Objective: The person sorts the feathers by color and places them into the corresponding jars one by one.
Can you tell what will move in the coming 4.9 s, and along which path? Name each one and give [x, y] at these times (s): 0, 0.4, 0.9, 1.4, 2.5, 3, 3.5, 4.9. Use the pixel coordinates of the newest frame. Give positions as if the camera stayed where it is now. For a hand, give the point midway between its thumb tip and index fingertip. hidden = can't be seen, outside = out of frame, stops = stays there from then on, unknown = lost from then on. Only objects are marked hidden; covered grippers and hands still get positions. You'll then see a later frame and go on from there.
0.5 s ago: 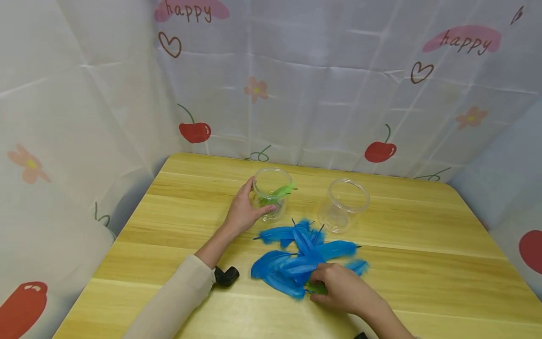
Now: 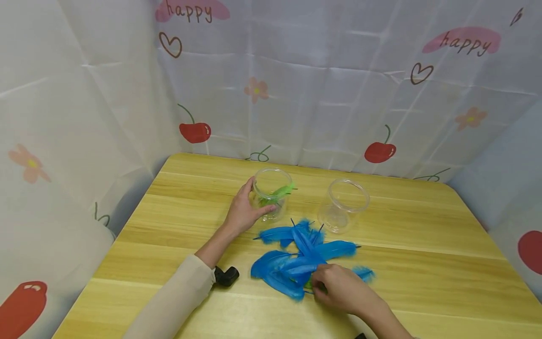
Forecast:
green feather: [320, 287] [326, 281] [334, 273] [343, 265] [342, 213] [333, 195] [319, 181] [279, 194]
right hand: [318, 291] [324, 287] [333, 276] [339, 253] [354, 202] [349, 183] [336, 176] [301, 189]

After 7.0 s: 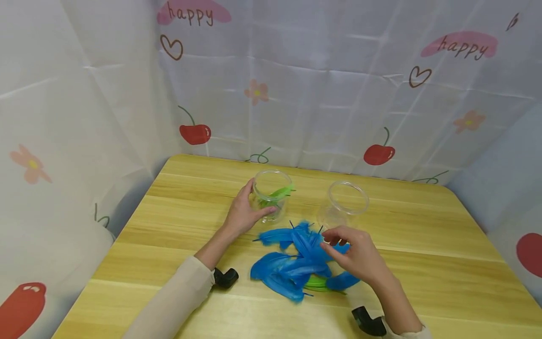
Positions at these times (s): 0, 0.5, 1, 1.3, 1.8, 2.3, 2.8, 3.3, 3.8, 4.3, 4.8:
green feather: [317, 281] [317, 281] [317, 281] [317, 281] [314, 281] [315, 281] [317, 281] [316, 280] [312, 277] [317, 254] [328, 236]
right hand: [323, 243] [325, 258] [326, 270] [323, 277] [317, 285] [315, 285] [316, 283] [317, 282] [321, 280] [329, 262] [335, 243]

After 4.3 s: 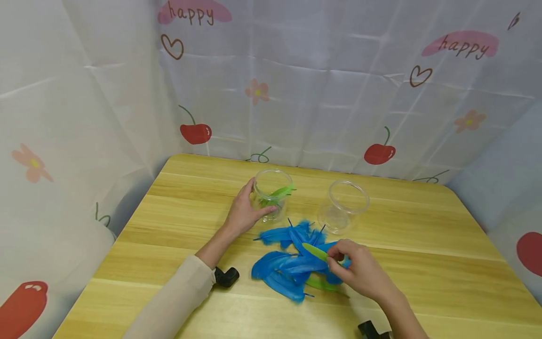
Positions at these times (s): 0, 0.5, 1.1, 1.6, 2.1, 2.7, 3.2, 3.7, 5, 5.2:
green feather: [318, 253] [329, 235] [329, 215] [330, 202] [324, 190] [323, 177] [306, 177] [286, 185] [275, 190] [275, 190]
right hand: [330, 261] [336, 243] [333, 224] [332, 208] [327, 194] [327, 180] [308, 179] [292, 189] [295, 190] [309, 197]

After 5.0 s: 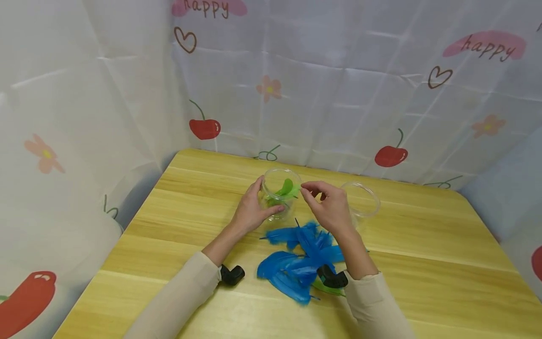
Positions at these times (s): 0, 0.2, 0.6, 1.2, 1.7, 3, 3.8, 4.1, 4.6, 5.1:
green feather: [328, 288] [328, 288] [328, 288] [328, 288] [328, 288] [322, 285] [322, 285] [323, 284] [332, 290] [348, 286]
right hand: [305, 190] [319, 198] [332, 228] [335, 261] [329, 275] [321, 287] [323, 290] [328, 291] [333, 296] [341, 287]

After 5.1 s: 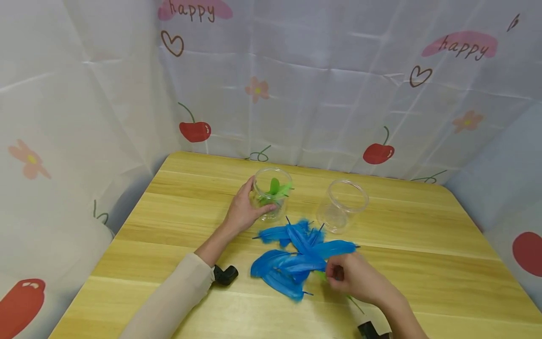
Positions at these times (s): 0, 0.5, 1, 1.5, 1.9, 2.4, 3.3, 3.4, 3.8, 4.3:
green feather: [338, 281] [335, 271] [340, 249] [328, 232] [319, 211] [319, 190] [286, 184] [282, 191] [282, 191] hidden
right hand: [332, 281] [333, 263] [336, 246] [333, 227] [331, 210] [332, 190] [299, 181] [296, 183] [301, 185] [313, 190]

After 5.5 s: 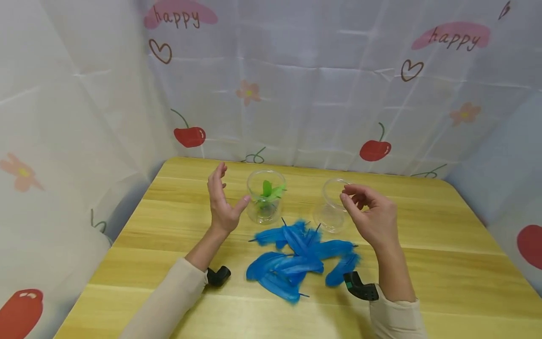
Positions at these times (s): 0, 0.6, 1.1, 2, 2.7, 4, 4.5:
left hand: [241, 178] [285, 201] [310, 214] [318, 208] [325, 204] [338, 198] [339, 199]
right hand: [346, 194] [358, 195] [365, 196] [368, 202] [368, 203] [361, 206] [322, 253]

